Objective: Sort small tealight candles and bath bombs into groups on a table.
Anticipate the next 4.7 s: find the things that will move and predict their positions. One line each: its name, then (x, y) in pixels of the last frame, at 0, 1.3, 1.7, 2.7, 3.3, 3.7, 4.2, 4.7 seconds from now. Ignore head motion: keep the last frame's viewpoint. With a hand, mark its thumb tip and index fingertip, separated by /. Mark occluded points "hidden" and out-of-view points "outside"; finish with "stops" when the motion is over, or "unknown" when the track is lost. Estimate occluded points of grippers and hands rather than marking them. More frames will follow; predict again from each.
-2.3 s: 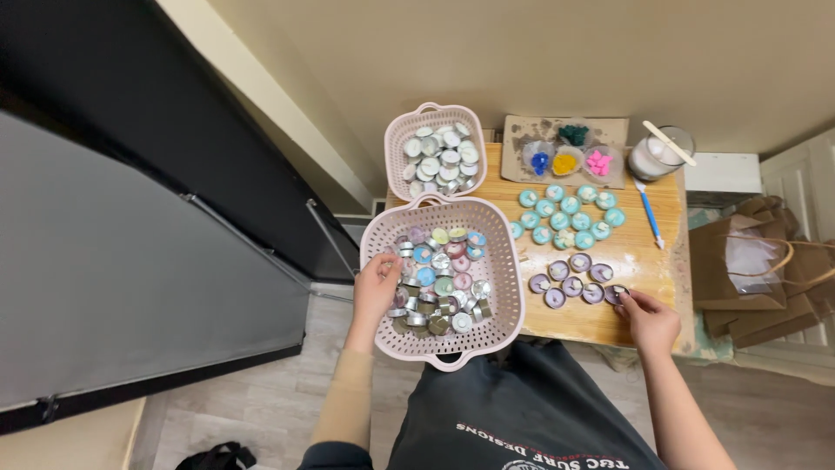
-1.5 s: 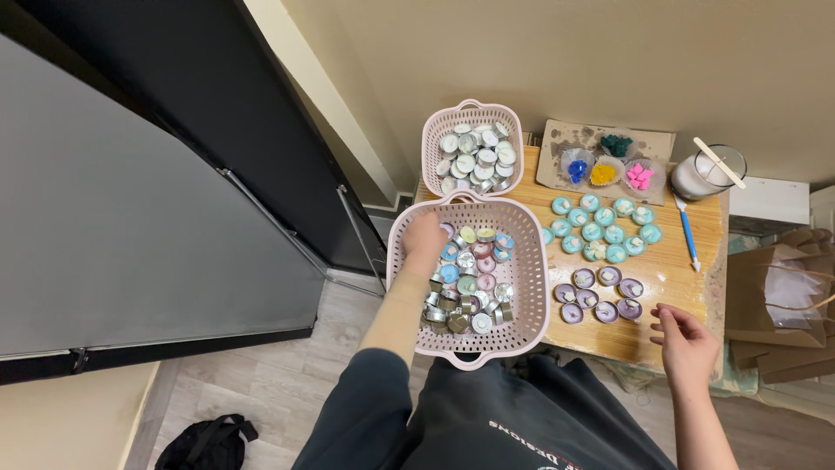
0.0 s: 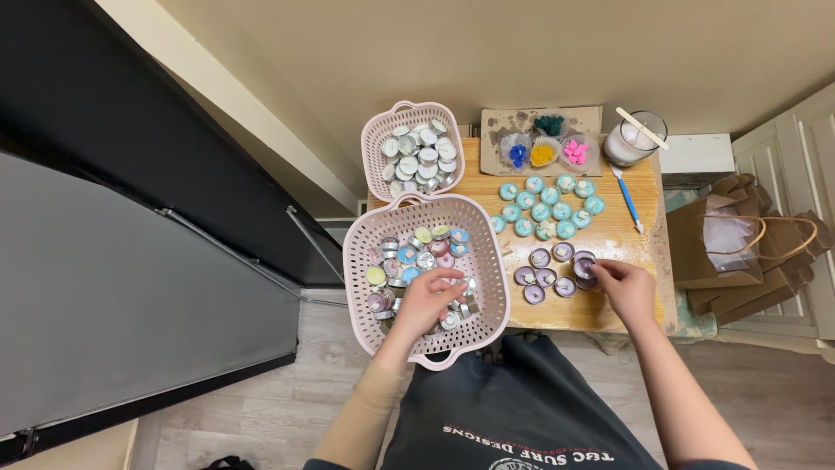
left hand: (464, 288)/(463, 280) (384, 253)/(378, 244) (412, 242)/(401, 237) (470, 293)/(468, 265) (402, 278)/(382, 255) (396, 292)/(383, 277) (407, 290)/(398, 277) (432, 303)/(426, 285)
right hand: (593, 268)/(599, 264) (570, 269)/(575, 265) (563, 282)/(564, 277) (489, 283)/(480, 274) (476, 281)/(475, 273) (474, 265)/(470, 257) (452, 306)/(461, 297) (539, 261)/(540, 260)

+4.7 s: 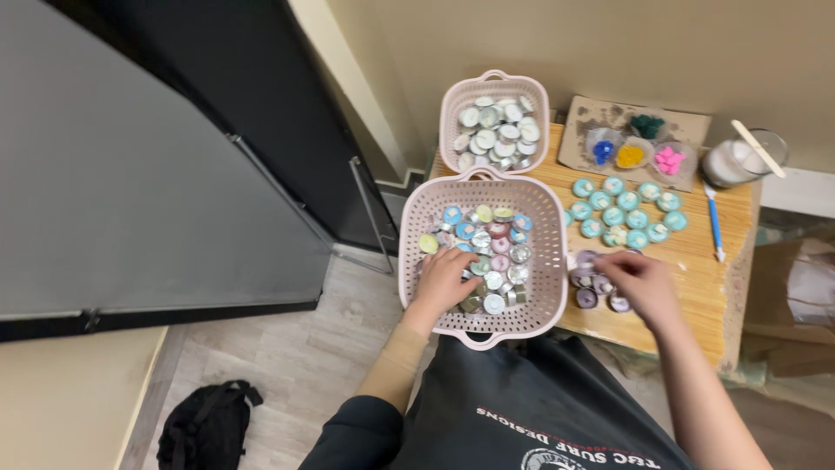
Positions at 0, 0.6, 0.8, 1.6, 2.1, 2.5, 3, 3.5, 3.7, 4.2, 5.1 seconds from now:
purple tealight candle: (587, 262) (655, 318) (643, 313) stops
purple tealight candle: hidden hidden hidden hidden hidden hidden (538, 248) (581, 266) (678, 271) (669, 298) (668, 295)
left hand: (481, 283)/(478, 263) (484, 274)/(483, 258) (495, 281)/(494, 260) (504, 293)/(514, 278) (509, 283)/(509, 274) (517, 267)/(516, 252) (520, 256)/(521, 240) (522, 254)/(529, 250) (502, 247)/(508, 241) (476, 243)/(480, 236) (529, 267)/(513, 248)
right hand: (601, 266)/(601, 266) (650, 325)/(655, 324) (652, 322)/(658, 321) (638, 298)/(640, 292) (634, 297)/(635, 292) (606, 292)/(607, 283) (538, 268)/(550, 240) (593, 271)/(584, 269) (682, 281)/(678, 279) (667, 303)/(670, 303) (670, 303)/(663, 300)

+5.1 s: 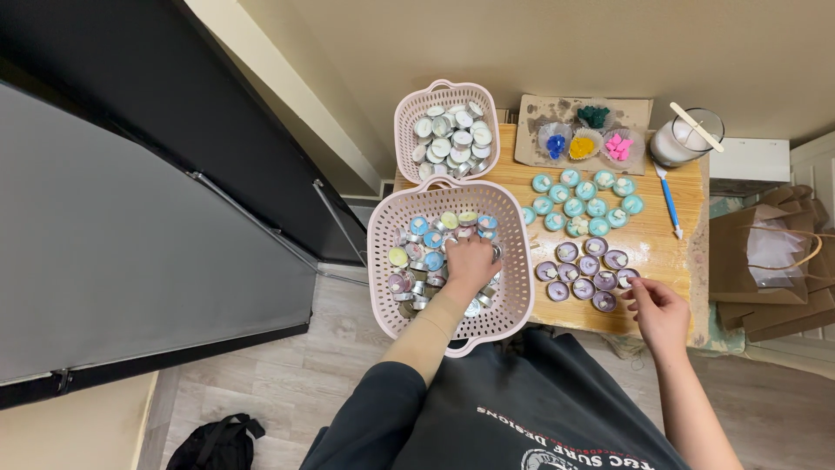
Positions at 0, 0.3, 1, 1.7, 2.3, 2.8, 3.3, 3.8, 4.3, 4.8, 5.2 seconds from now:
pink tealight candle: hidden hidden (508, 269) (488, 247) (488, 247) (488, 247) (488, 247) (488, 247) (488, 247) hidden hidden
left hand: (499, 267)/(481, 251) (494, 263)/(488, 248) (504, 288)/(512, 257) (483, 249)/(488, 233) (499, 286)/(487, 271) (502, 283)/(494, 265) (484, 271)/(484, 254) (468, 246)/(470, 233) (426, 277)/(423, 269) (409, 274)/(406, 264) (392, 277)/(388, 267)
right hand: (635, 284)/(630, 282) (631, 283)/(624, 280) (526, 275)/(517, 267) (547, 270)/(537, 264) (545, 276)/(536, 272) (548, 277)/(538, 274) (552, 278)/(542, 275) (537, 279)/(534, 271) (497, 283)/(490, 273) (485, 285)/(470, 270) (481, 292)/(477, 277)

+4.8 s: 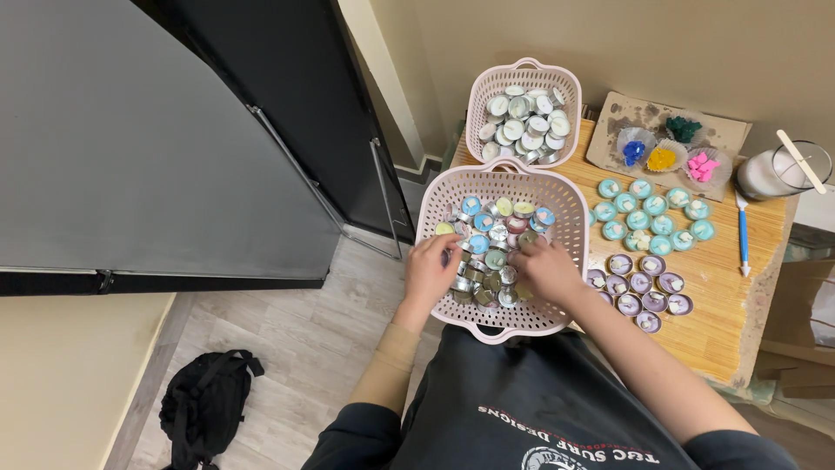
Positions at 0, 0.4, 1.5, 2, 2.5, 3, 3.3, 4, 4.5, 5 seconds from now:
blue tealight candle: (479, 243) (479, 243) (479, 243) (519, 259) (520, 235) (522, 222) hidden hidden hidden hidden
left hand: (460, 250)/(459, 239) (442, 250)/(440, 239) (445, 255)/(444, 245) (497, 276)/(489, 237) (523, 250)/(525, 224) (509, 241)/(509, 211) (485, 254)/(478, 229) (468, 253)/(463, 232) (515, 271)/(516, 242) (476, 246)/(472, 220)
right hand: (527, 279)/(514, 261) (519, 285)/(518, 269) (517, 281)/(518, 268) (535, 253)/(539, 273) (593, 242)/(573, 239) (547, 279)/(548, 267) (508, 304)/(520, 286) (532, 271)/(520, 246) (538, 262)/(537, 243) (507, 298)/(517, 284)

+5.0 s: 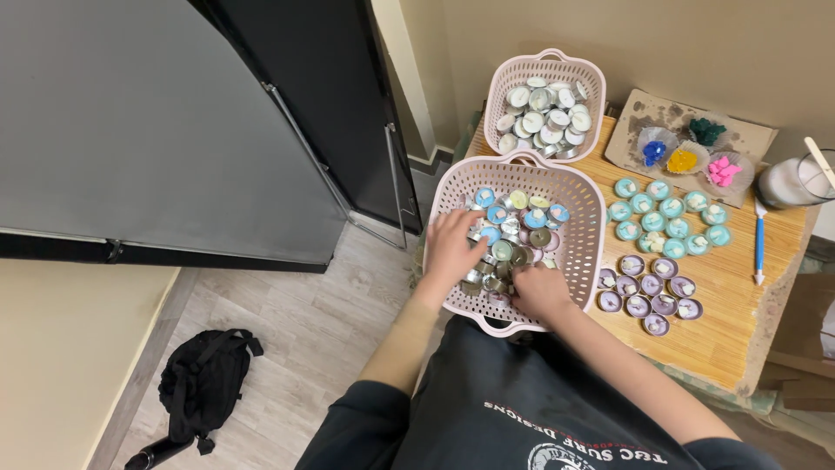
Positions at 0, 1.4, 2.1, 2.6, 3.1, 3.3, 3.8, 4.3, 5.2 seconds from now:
purple tealight candle: hidden hidden hidden (532, 270) (726, 304) (717, 305) (701, 292) stops
left hand: (488, 243)/(485, 216) (469, 246)/(468, 225) (451, 262)/(442, 246) (529, 286)/(531, 253) (532, 276)/(529, 236) (488, 249)/(481, 222) (465, 243)/(466, 223) (479, 248)/(475, 236) (506, 260)/(500, 243)
right hand: (516, 297)/(525, 283) (669, 338)/(692, 324) (628, 283)/(618, 275) (540, 284)/(541, 264) (725, 307)/(727, 304) (728, 308)/(732, 315) (729, 306)/(735, 312) (715, 309)/(711, 311) (689, 285)/(684, 282)

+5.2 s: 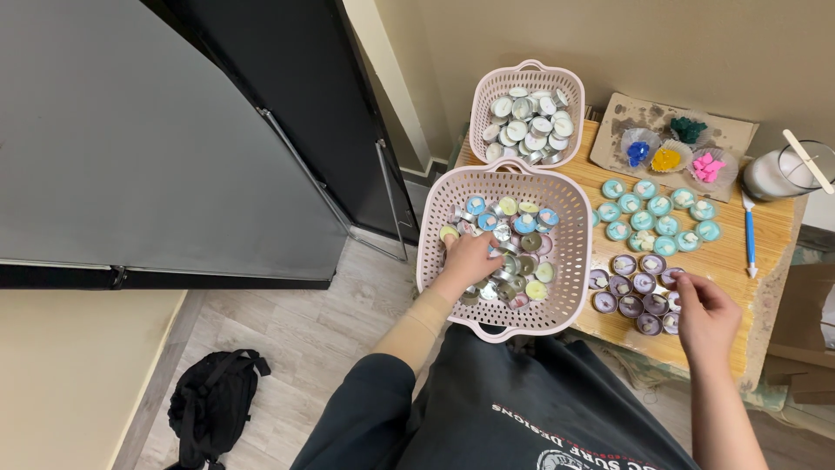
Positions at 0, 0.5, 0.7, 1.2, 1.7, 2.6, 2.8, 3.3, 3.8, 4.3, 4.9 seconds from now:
pale green tealight candle: hidden hidden hidden hidden hidden (521, 251) (521, 251) (539, 252) (544, 210) hidden hidden
purple tealight candle: hidden hidden hidden hidden hidden (479, 240) (479, 240) (492, 243) (506, 245) (521, 249) (710, 322)
left hand: (500, 263)/(494, 247) (473, 242)/(478, 229) (448, 242)/(447, 225) (440, 249)/(438, 233) (446, 252)/(444, 238) (446, 252)/(445, 238) (447, 252)/(445, 237) (486, 242)/(483, 223) (496, 255)/(477, 233) (521, 264)/(517, 237) (488, 258)/(480, 252)
right hand: (682, 280)/(677, 277) (523, 274)/(522, 266) (488, 296)/(469, 272) (508, 287)/(505, 247) (495, 285)/(488, 274) (496, 292)/(500, 280) (497, 296)/(501, 276) (551, 244)/(522, 239) (537, 222)/(541, 212) (535, 254)/(538, 241) (724, 320)/(724, 319)

